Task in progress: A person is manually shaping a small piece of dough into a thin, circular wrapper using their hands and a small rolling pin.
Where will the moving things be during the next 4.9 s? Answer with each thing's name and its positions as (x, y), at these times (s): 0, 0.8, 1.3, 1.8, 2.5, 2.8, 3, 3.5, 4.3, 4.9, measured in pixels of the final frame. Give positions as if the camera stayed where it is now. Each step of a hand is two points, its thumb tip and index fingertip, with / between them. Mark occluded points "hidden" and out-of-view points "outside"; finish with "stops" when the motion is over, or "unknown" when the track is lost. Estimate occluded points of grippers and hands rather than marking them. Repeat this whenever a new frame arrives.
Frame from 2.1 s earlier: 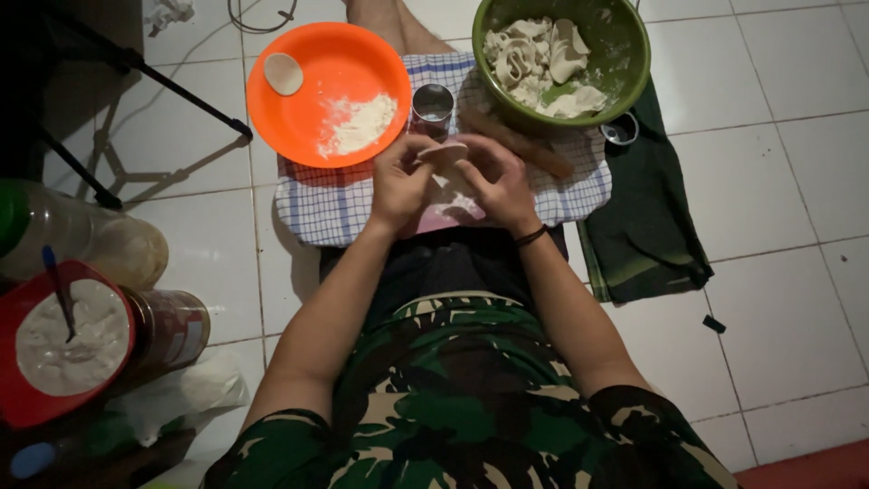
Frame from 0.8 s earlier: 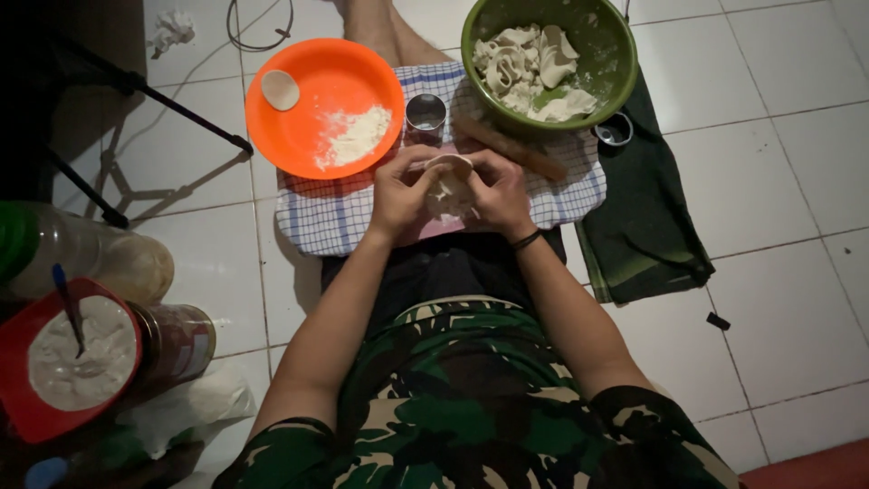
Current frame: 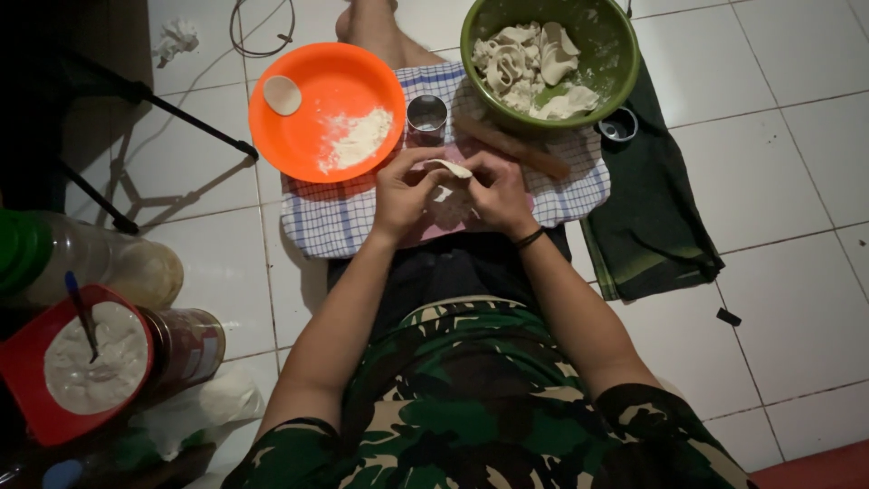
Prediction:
left hand: (448, 167)/(440, 147) (441, 152)/(440, 149) (450, 166)/(443, 150) (432, 164)/(432, 158) (440, 160)/(443, 161) (452, 170)/(449, 172) (459, 182)/(448, 157) (443, 165)/(431, 133) (451, 171)/(443, 151) (432, 150)/(432, 139)
right hand: (462, 174)/(453, 167) (461, 161)/(452, 159) (460, 158)/(458, 165) (449, 167)/(447, 143) (456, 163)/(455, 160) (459, 162)/(456, 162) (471, 151)/(468, 151) (455, 164)/(455, 157) (461, 163)/(460, 162) (462, 155)/(461, 149)

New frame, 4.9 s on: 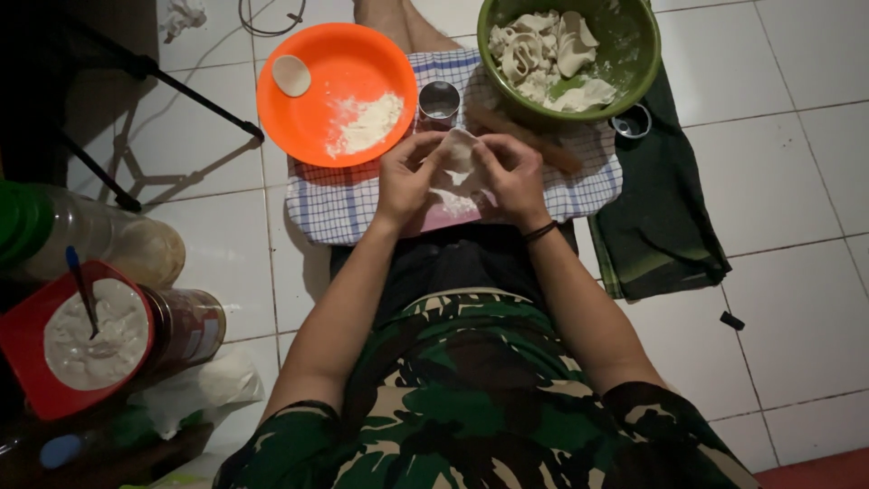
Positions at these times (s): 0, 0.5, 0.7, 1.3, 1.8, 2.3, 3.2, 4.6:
small flat piece of white dough: (458, 151) (451, 175) (453, 176) (452, 177) (452, 149) (467, 176) (459, 179) (459, 179)
small wooden rolling pin: (525, 140) (525, 140) (525, 140) (525, 140) (525, 140) (522, 133) (465, 160) (469, 177)
left hand: (444, 139)/(444, 127) (451, 164)/(447, 156) (452, 173)/(447, 167) (450, 179)/(448, 172) (424, 153)/(427, 137) (456, 185)/(456, 160) (451, 168)/(450, 148) (455, 190)/(453, 183)
right hand: (474, 145)/(473, 138) (460, 163)/(466, 157) (458, 168)/(466, 153) (457, 171)/(462, 160) (470, 148)/(461, 144) (526, 158)/(532, 147) (507, 179)/(483, 159) (484, 195)/(474, 176)

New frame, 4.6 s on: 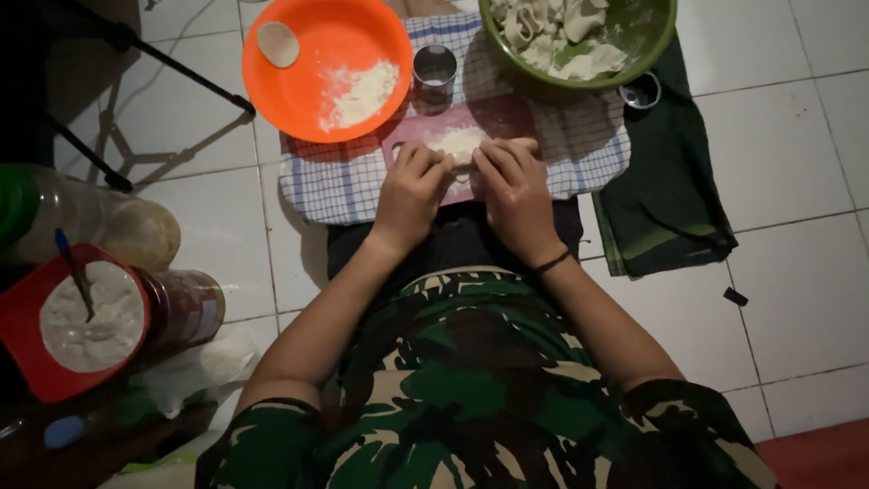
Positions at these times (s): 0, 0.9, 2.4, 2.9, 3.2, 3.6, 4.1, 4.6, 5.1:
small wooden rolling pin: (468, 155) (461, 135) (468, 172) (475, 177) (468, 153) (462, 135) (464, 142) (471, 175) (470, 169)
left hand: (455, 169)/(453, 161) (440, 142)/(441, 116) (457, 182)/(460, 165) (461, 191)/(459, 167) (456, 164)/(451, 134) (454, 133)/(446, 116) (449, 149)/(445, 116) (458, 202)/(455, 171) (455, 185)/(452, 155)
right hand: (485, 173)/(474, 153) (467, 140)/(460, 112) (487, 169)/(470, 164) (475, 190)/(471, 160) (467, 159)/(466, 128) (456, 126)/(457, 105) (462, 143)/(466, 106) (475, 202)/(470, 165) (471, 187)/(467, 152)

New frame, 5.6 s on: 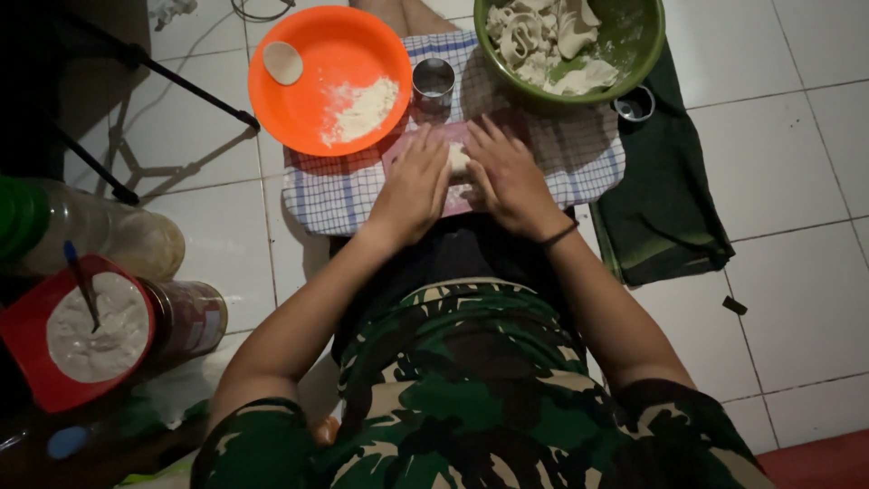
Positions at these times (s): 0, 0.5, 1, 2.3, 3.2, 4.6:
small flat piece of white dough: (458, 163) (458, 163) (457, 172) (465, 189) (463, 181) (447, 154)
small wooden rolling pin: (464, 159) (468, 203) (469, 208) (509, 131) stops
left hand: (451, 170)/(450, 143) (450, 220)/(461, 193) (439, 219)/(458, 184) (471, 183)/(460, 163) (464, 170)/(462, 148) (435, 136)/(432, 120)
right hand: (469, 166)/(461, 138) (488, 197)/(469, 194) (491, 199)/(474, 199) (524, 155)/(533, 143) (520, 153)/(530, 144) (524, 161)/(538, 156)

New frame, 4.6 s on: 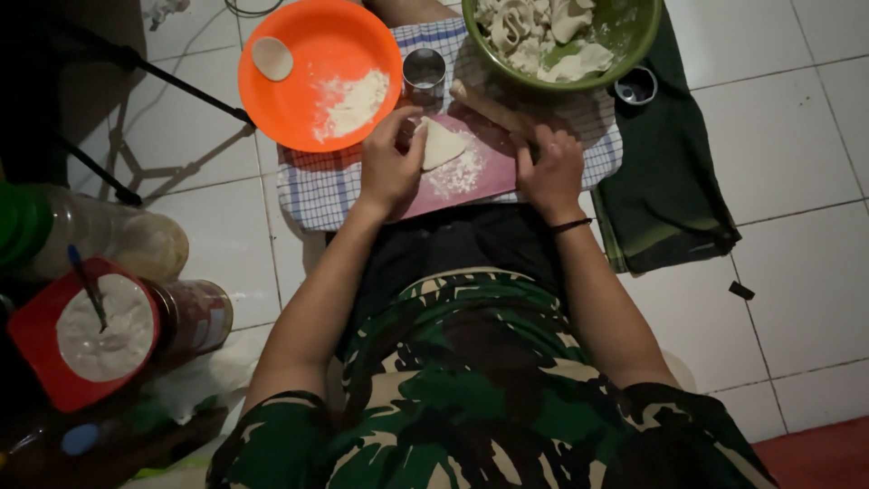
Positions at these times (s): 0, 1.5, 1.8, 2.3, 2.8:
small wooden rolling pin: (505, 117) (450, 161) (455, 157) (451, 140) (448, 124)
left hand: (426, 126)/(422, 109) (430, 167)/(433, 148) (433, 169)/(433, 135) (440, 158)/(438, 125) (435, 120)/(434, 89)
right hand: (520, 148)/(533, 142) (481, 167)/(459, 152) (468, 165)/(454, 147) (456, 167)/(446, 129) (441, 124)/(444, 92)

